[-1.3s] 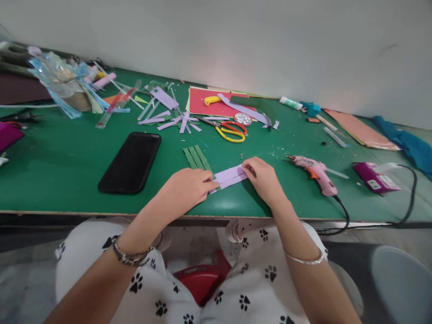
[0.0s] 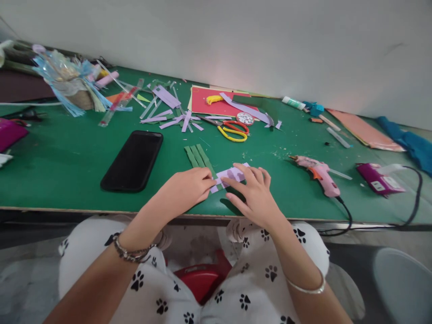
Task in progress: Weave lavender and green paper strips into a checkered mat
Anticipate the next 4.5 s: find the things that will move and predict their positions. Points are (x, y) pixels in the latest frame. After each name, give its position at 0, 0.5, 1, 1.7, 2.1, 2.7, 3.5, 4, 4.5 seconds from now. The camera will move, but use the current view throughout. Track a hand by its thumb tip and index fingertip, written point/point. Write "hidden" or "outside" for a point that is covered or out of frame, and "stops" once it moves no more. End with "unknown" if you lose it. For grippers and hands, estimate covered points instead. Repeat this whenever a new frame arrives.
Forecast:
left hand: (208, 188)/(212, 186) (209, 189)/(210, 187) (209, 188)/(210, 188) (209, 188)/(210, 188) (209, 188)/(210, 188) (208, 189)/(210, 187) (210, 186)/(213, 184) (224, 174)/(227, 168) (224, 171)/(232, 169)
right hand: (227, 192)/(221, 182) (224, 192)/(219, 182) (233, 185)/(232, 178) (243, 181)/(241, 174) (233, 188)/(229, 180) (225, 194)/(224, 180) (245, 180)/(243, 173) (241, 185)/(233, 180) (241, 186)/(234, 180)

